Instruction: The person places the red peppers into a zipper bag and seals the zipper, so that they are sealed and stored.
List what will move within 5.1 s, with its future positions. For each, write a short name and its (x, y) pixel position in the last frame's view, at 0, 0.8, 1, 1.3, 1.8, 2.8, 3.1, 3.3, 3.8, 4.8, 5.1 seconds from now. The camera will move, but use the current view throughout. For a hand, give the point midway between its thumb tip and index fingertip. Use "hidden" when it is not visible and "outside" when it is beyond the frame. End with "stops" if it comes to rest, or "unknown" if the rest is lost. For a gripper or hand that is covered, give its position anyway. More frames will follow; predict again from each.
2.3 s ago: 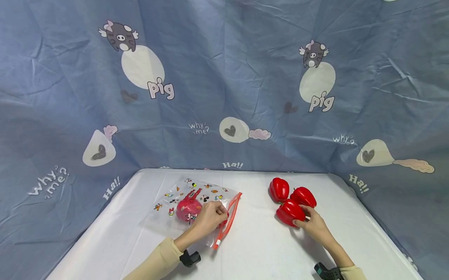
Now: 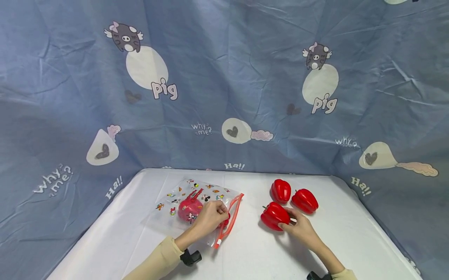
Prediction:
red bell pepper: (275, 216) (264, 217) (260, 218) (255, 218) (250, 217) (244, 214) (244, 214) (242, 215) (240, 214) (234, 210) (232, 208)
right hand: (277, 216) (265, 217) (261, 217) (256, 217) (250, 216) (245, 214) (244, 213) (244, 213) (242, 213) (236, 213) (233, 212)

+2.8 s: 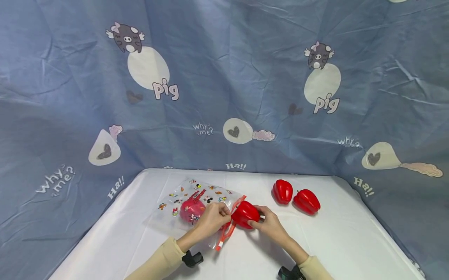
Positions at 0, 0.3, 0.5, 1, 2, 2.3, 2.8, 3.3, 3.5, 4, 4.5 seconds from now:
red bell pepper: (246, 215) (245, 215) (244, 215) (241, 214) (235, 210) (233, 208) (230, 207) (227, 205) stops
right hand: (246, 214) (246, 213) (246, 213) (243, 213) (237, 213) (235, 212) (232, 212) (231, 211) (230, 210) (232, 211) (239, 212)

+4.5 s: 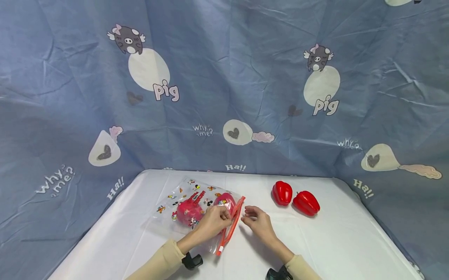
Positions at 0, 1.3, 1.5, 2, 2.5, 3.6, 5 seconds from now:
right hand: (239, 213) (261, 205) (264, 204) (276, 198) (289, 192) (305, 196) (308, 203)

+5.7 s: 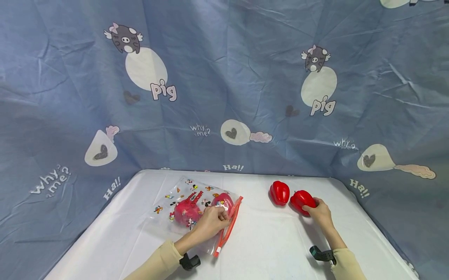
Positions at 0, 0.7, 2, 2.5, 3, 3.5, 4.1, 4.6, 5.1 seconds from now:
red bell pepper: (303, 202) (303, 201) (304, 197) (302, 194) (297, 191) (288, 191) (276, 195) (268, 200) (261, 206)
right hand: (305, 203) (305, 202) (306, 198) (304, 195) (299, 192) (290, 191) (278, 196) (269, 200) (262, 205)

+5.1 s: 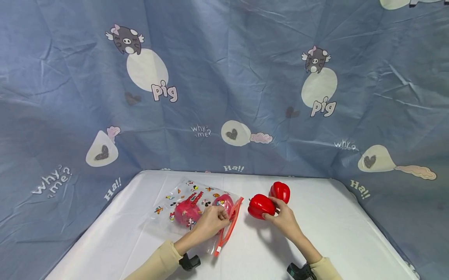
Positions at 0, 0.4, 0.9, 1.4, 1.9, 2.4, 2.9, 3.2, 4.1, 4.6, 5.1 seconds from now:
red bell pepper: (262, 207) (258, 211) (252, 216) (248, 218) (246, 218) (243, 219) (242, 219) (239, 218) (233, 214) (229, 212) (226, 209)
right hand: (262, 206) (258, 210) (252, 214) (247, 217) (247, 218) (245, 219) (244, 219) (242, 218) (234, 216) (230, 215) (229, 217)

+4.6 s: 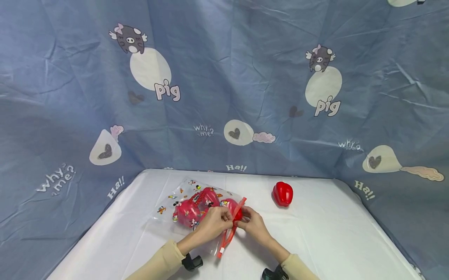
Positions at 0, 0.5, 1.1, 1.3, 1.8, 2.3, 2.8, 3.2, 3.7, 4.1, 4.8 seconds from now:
right hand: (233, 215) (231, 217) (230, 215) (230, 216) (232, 215) (236, 214) (242, 210) (247, 206) (254, 199) (260, 195) (270, 191)

